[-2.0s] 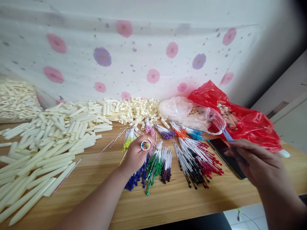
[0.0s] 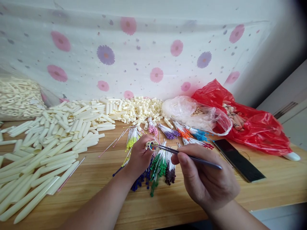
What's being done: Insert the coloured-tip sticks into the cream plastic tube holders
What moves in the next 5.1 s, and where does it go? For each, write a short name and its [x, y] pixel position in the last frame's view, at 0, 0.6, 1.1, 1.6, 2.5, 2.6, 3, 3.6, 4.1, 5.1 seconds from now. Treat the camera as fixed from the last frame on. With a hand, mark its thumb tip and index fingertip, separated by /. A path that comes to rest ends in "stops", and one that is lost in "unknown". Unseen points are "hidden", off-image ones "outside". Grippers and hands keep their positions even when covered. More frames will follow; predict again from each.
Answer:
cream slotted tube holder: [150, 146] [150, 145] [143, 133] [141, 132] [151, 145] [150, 146] [150, 147] [152, 147] [159, 146] [157, 141]
blue metal tweezers: [187, 156] [185, 156] hidden hidden [183, 162] stops
black-tipped stick: hidden hidden [157, 145] [157, 147] [191, 146] [181, 156] [169, 155] [167, 152] [168, 148] hidden
left hand: [156, 144]/[157, 146] [157, 143]/[159, 146] [158, 139]/[156, 142] [156, 138]/[153, 141] [155, 144]/[156, 142] [155, 143]/[156, 142] [155, 144]/[157, 143] [156, 145]/[157, 143] [156, 150]/[161, 133] [154, 145]/[158, 137]
right hand: [180, 155]/[178, 153] [179, 155]/[177, 150] [186, 167]/[178, 165] [165, 161]/[160, 153] [209, 161]/[211, 149] [204, 174]/[204, 162] [184, 169]/[180, 166] [180, 163]/[176, 159] [172, 150]/[172, 149] [209, 142]/[203, 138]

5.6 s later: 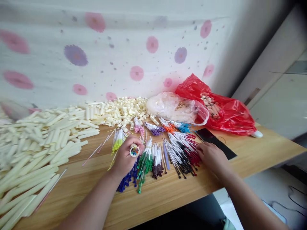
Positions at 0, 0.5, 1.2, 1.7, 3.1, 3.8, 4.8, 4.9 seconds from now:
cream slotted tube holder: [134, 151] [132, 150] [129, 146] [113, 137] [133, 147] [136, 147] [138, 144] [137, 143]
red-tipped stick: hidden hidden [180, 139] [136, 146] [152, 161] [135, 151] [144, 146] hidden
left hand: [142, 145]/[141, 150] [140, 145]/[139, 149] [142, 145]/[143, 146] [132, 137]/[132, 140] [137, 144]/[138, 143] [140, 148]/[141, 140] [136, 149]/[136, 137] [135, 147]/[134, 137]
right hand: [197, 150]/[198, 153] [199, 146]/[200, 149] [179, 143]/[182, 146] [140, 149]/[141, 152] [184, 185]/[173, 164] [144, 157]/[135, 154] [150, 150]/[143, 148] [150, 152]/[142, 146]

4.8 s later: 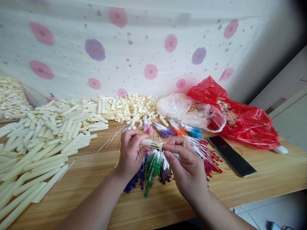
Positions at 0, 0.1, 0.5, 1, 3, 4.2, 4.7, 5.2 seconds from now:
cream slotted tube holder: [153, 144] [151, 143] [152, 143] [156, 144] [141, 138] [132, 141] [131, 141] [132, 138]
left hand: [150, 149]/[149, 137] [149, 147]/[147, 136] [150, 145]/[148, 136] [153, 148]/[156, 146] [144, 142]/[149, 141] [145, 137]/[144, 145] [144, 137]/[143, 144] [145, 137]/[145, 143]
right hand: [166, 153]/[160, 150] [167, 155]/[159, 147] [167, 154]/[162, 147] [169, 155]/[160, 146] [197, 126]/[191, 123] [178, 103]/[178, 101] unknown

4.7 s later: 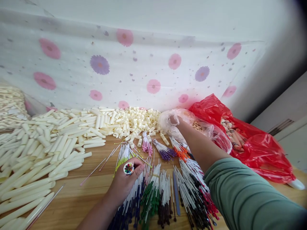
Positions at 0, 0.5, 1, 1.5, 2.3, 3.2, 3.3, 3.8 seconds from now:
cream slotted tube holder: [129, 169] [130, 165] [140, 172] [141, 167] [145, 177] [139, 168] stops
beige stemmed cap plug: hidden hidden hidden hidden [160, 182] [151, 175] [152, 176] [153, 177]
left hand: [143, 164]/[142, 172] [145, 165]/[144, 171] [157, 177]/[154, 179] [155, 171]/[152, 169] [165, 189]/[165, 175] [156, 177]/[153, 174] [156, 178]/[153, 180] [155, 176]/[152, 183]

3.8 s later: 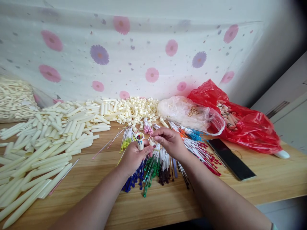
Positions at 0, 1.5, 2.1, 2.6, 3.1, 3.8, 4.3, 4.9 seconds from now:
cream slotted tube holder: [140, 141] [144, 141] [143, 141] [144, 141] [144, 143] [141, 148] [147, 149] [148, 147]
beige stemmed cap plug: [152, 143] [154, 145] [152, 144] [152, 142] [151, 143] [158, 134] [154, 149] [152, 145]
left hand: [154, 145]/[152, 152] [155, 147]/[149, 155] [153, 145]/[147, 153] [152, 145]/[147, 152] [150, 145]/[145, 152] [149, 144]/[151, 140] [149, 146]/[153, 146] [149, 148]/[148, 153]
right hand: [153, 138]/[152, 138] [154, 140]/[158, 145] [153, 140]/[155, 144] [152, 139]/[154, 143] [152, 139]/[155, 144] [164, 136]/[163, 136] [157, 156]/[156, 152] [154, 144]/[153, 145]

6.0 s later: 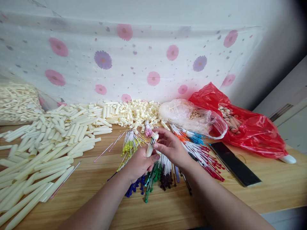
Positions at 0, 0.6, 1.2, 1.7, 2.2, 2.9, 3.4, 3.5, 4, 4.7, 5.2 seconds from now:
cream slotted tube holder: [152, 145] [155, 148] [229, 106] hidden hidden hidden hidden hidden hidden hidden hidden
small cream plastic insert: [165, 125] [165, 125] [165, 125] [165, 125] [162, 122] [150, 139] [133, 132] [133, 132] [115, 130] hidden hidden
left hand: [162, 153]/[155, 156] [161, 157]/[157, 154] [152, 144]/[152, 147] [150, 142]/[149, 146] [147, 142]/[147, 147] [154, 147]/[153, 137] [137, 134]/[137, 130] [137, 134]/[136, 130] [122, 127]/[120, 128] [123, 128]/[123, 130] [130, 129]/[130, 132]
right hand: [154, 145]/[154, 131] [162, 138]/[160, 133] [232, 105]/[233, 104] [226, 96]/[223, 96] [161, 127]/[162, 124] [148, 140]/[152, 139] [159, 151]/[156, 153] [158, 152]/[155, 154] [155, 149]/[153, 149] [141, 147]/[140, 146] [141, 137]/[143, 134]

